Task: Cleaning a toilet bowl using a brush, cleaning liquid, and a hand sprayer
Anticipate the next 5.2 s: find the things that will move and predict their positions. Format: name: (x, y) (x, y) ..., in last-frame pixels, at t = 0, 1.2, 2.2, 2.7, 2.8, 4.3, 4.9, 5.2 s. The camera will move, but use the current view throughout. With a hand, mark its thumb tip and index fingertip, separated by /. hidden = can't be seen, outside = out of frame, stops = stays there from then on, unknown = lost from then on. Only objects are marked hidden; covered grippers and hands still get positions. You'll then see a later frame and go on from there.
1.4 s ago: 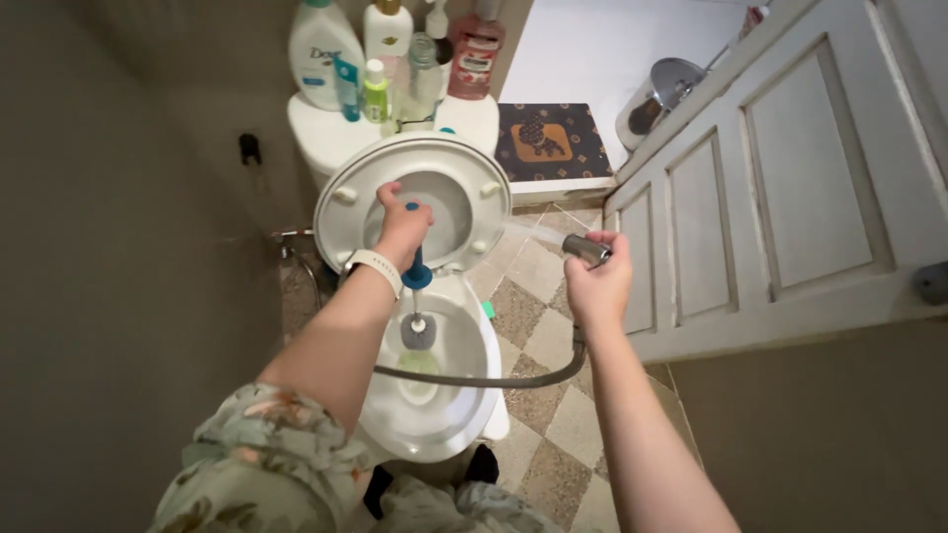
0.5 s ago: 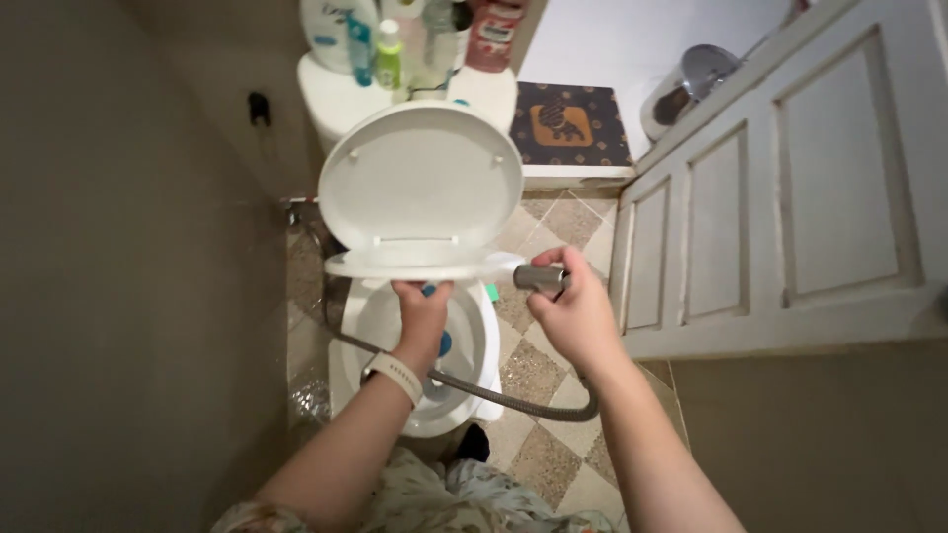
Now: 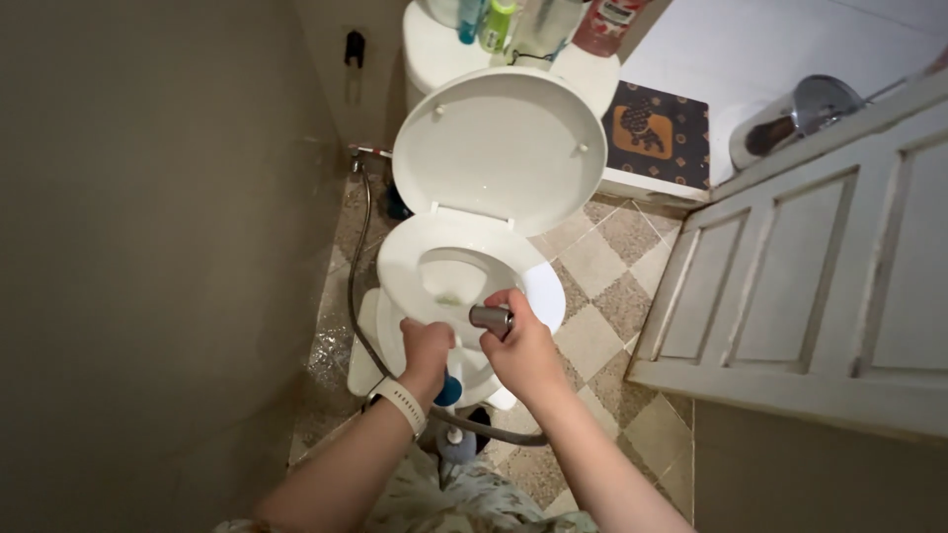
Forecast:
toilet brush with blue handle: (449, 391) (416, 396) (359, 273) (337, 261) (336, 253) (429, 181) (458, 183) (419, 186)
chrome hand sprayer with hose: (492, 318) (582, 278) (620, 267) (577, 269) (600, 222) (547, 167) (577, 152) (588, 127)
white toilet seat ring: (458, 281) (459, 312) (445, 321) stops
left hand: (453, 349)/(417, 323) (405, 350)/(397, 340) (368, 201)/(359, 189) (320, 206)/(312, 203) (296, 197)/(290, 203) (476, 130)/(460, 112) (470, 132)/(467, 118) (431, 135)/(429, 118)
right hand: (489, 338)/(488, 306) (576, 291)/(599, 266) (599, 289)/(626, 253) (559, 282)/(583, 259) (576, 242)/(610, 212) (541, 197)/(553, 155) (567, 178)/(588, 140) (571, 153)/(591, 113)

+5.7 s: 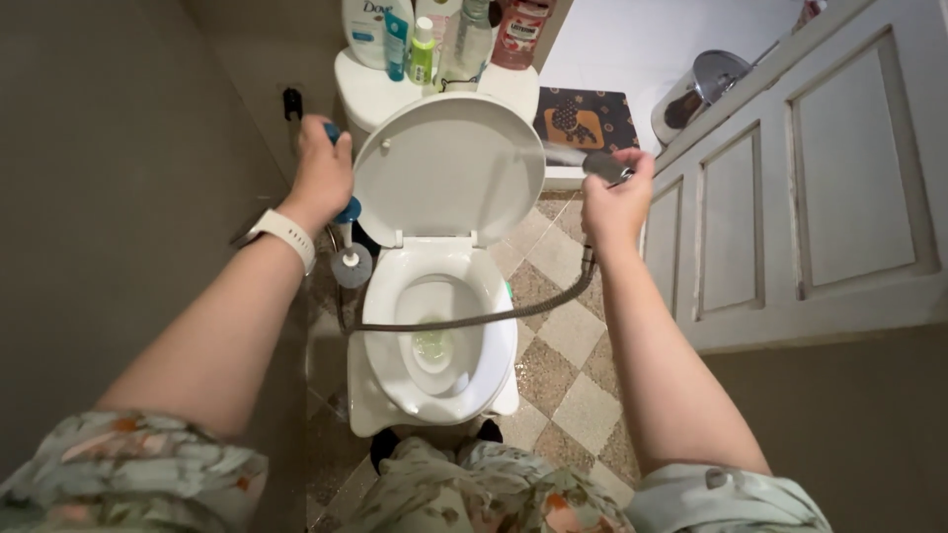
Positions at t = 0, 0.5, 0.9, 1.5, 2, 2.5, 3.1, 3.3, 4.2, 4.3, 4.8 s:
toilet brush with blue handle: (347, 210) (382, 115) (396, 123) (398, 202) (355, 325) (398, 300) (404, 296) (401, 277) (329, 279) (313, 301) (269, 314)
chrome hand sprayer with hose: (607, 169) (607, 243) (593, 263) (501, 203) (525, 236) (549, 291) (574, 245) (553, 245) (558, 286) (536, 288) (446, 331)
white toilet lid: (449, 169) (452, 167) (457, 170) (450, 204) (435, 257) (448, 277) (455, 277) (453, 267) (454, 177) stops
left hand: (341, 135)/(330, 125) (395, 116)/(386, 95) (405, 124)/(404, 117) (408, 206)/(413, 191) (407, 274)/(417, 247) (406, 316)/(415, 286) (411, 317)/(422, 286) (416, 306)/(423, 270) (345, 201)/(342, 198) (324, 227)/(321, 224) (293, 293)/(284, 285)
right hand: (590, 190)/(610, 163) (594, 255)/(611, 238) (583, 276)/(592, 255) (496, 231)/(501, 193) (513, 261)/(519, 228) (541, 311)/(546, 285) (564, 265)/(579, 238) (546, 267)/(560, 235) (551, 302)/(565, 282) (533, 301)/(547, 280) (446, 348)/(450, 322)

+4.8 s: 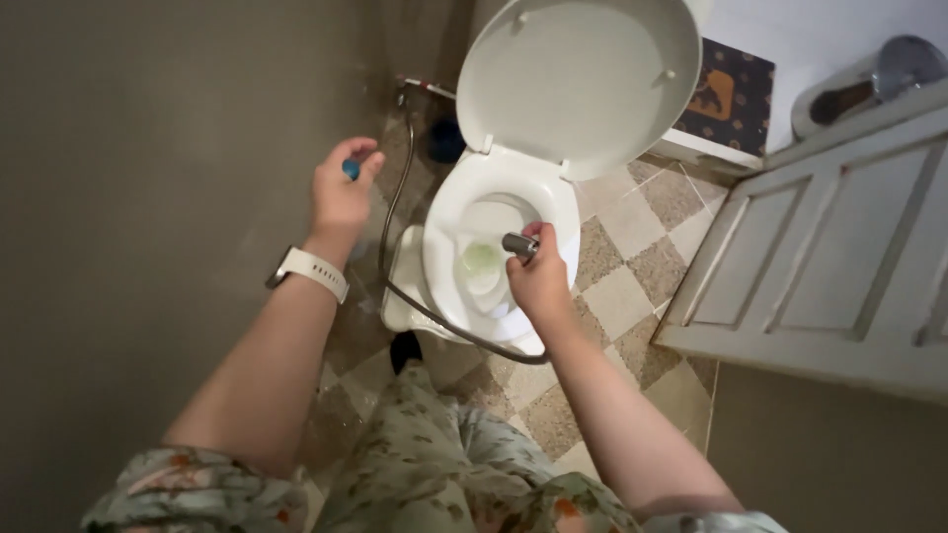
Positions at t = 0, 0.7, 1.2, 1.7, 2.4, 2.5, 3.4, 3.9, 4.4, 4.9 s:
toilet brush with blue handle: (351, 170) (409, 311) (409, 314) (434, 312) (433, 311) (430, 310) (405, 312) (400, 304) (396, 312) (395, 320)
chrome hand sprayer with hose: (520, 246) (527, 345) (515, 361) (608, 337) (638, 228) (639, 225) (652, 182) (620, 162) (578, 186) (505, 273)
left hand: (380, 156)/(373, 146) (409, 265)/(411, 252) (416, 273)/(412, 262) (439, 276)/(436, 265) (434, 275)/(430, 268) (431, 276)/(427, 268) (404, 280)/(398, 273) (394, 279)/(394, 270) (389, 281)/(388, 275) (386, 289)/(384, 283)
right hand: (515, 263)/(527, 238) (530, 360)/(530, 336) (508, 376)/(515, 352) (597, 346)/(615, 334) (622, 239)/(640, 225) (626, 239)/(644, 222) (634, 192)/(664, 183) (606, 175)/(627, 157) (575, 200)/(588, 178) (503, 286)/(507, 265)

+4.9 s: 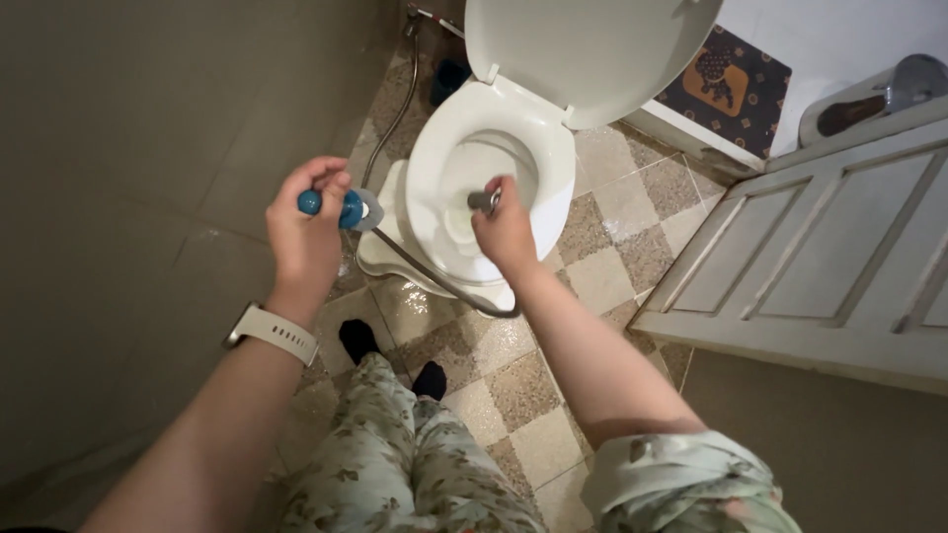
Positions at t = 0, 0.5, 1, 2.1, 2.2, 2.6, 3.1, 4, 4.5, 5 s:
toilet brush with blue handle: (350, 209) (361, 236) (385, 228) (369, 244) (375, 228) (450, 86) outside outside (448, 72) outside
chrome hand sprayer with hose: (484, 201) (484, 217) (622, 189) (514, 326) (512, 324) (602, 214) (703, 64) (742, 82) (704, 145) (641, 10)
white toilet seat ring: (489, 181) (489, 181) (489, 181) (484, 194) (488, 187) (548, 100) (583, 28) outside stops
left hand: (344, 170)/(343, 162) (366, 206)/(367, 198) (457, 221)/(465, 214) (451, 292)/(451, 282) (462, 280)/(461, 272) (550, 137)/(544, 142) outside outside outside outside
right hand: (480, 216)/(488, 193) (475, 233)/(487, 211) (599, 202)/(627, 189) (500, 327)/(519, 320) (498, 326)/(518, 317) (583, 221)/(604, 205) (678, 73)/(722, 51) (718, 88)/(753, 82) (672, 156)/(713, 146) (623, 35)/(653, 1)

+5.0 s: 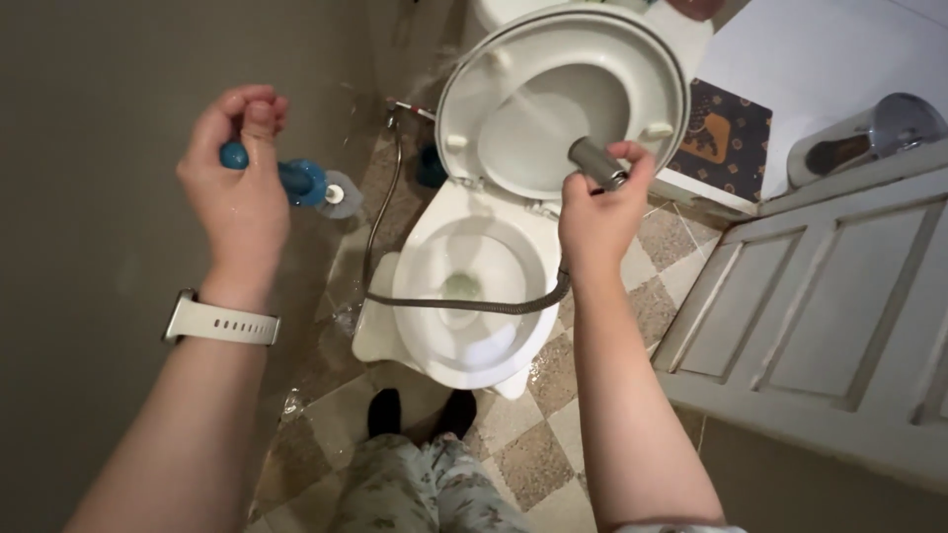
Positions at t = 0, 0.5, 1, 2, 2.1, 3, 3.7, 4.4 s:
toilet brush with blue handle: (304, 182) (260, 267) (266, 276) (275, 273) (284, 275) (331, 258) (323, 235) (424, 231)
chrome hand sprayer with hose: (598, 164) (590, 265) (488, 272) (481, 381) (505, 394) (627, 322) (553, 206) (586, 281)
left hand: (258, 99)/(268, 98) (198, 186)/(212, 184) (171, 192)/(196, 193) (199, 223)/(218, 227) (214, 223)/(229, 226) (268, 213)/(282, 215) (266, 184)/(287, 188) (397, 241)/(398, 235)
right hand: (584, 185)/(609, 157) (573, 278)/(594, 262) (479, 287)/(491, 264) (472, 396)/(484, 373) (495, 407)/(509, 387) (612, 329)/(633, 321) (545, 219)/(564, 198) (568, 293)/(593, 283)

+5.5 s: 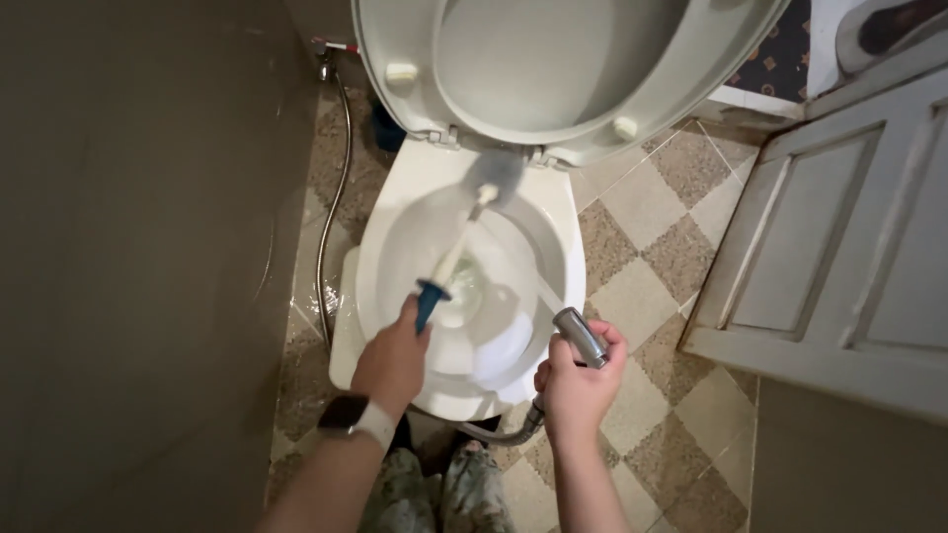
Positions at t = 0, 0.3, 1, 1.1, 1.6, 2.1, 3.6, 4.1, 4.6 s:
toilet brush with blue handle: (440, 277) (425, 268) (443, 272) (395, 275) (371, 293) (468, 294) (468, 212) (382, 211) (301, 264)
chrome hand sprayer with hose: (582, 338) (589, 335) (622, 354) (625, 353) (590, 348) (620, 368) (635, 362) (629, 363) (608, 350)
left hand: (428, 324)/(417, 298) (418, 317)/(416, 307) (429, 316)/(430, 309) (383, 320)/(377, 313) (357, 351)/(353, 349) (447, 346)/(444, 331) (415, 222)/(426, 218) (348, 228)/(333, 242) (271, 318)/(262, 321)
right hand: (560, 343)/(587, 330) (566, 341)/(597, 329) (592, 360)/(632, 348) (598, 355)/(637, 348) (565, 350)/(598, 342) (590, 370)/(630, 361) (607, 360)/(646, 355) (597, 365)/(633, 351) (577, 357)/(613, 338)

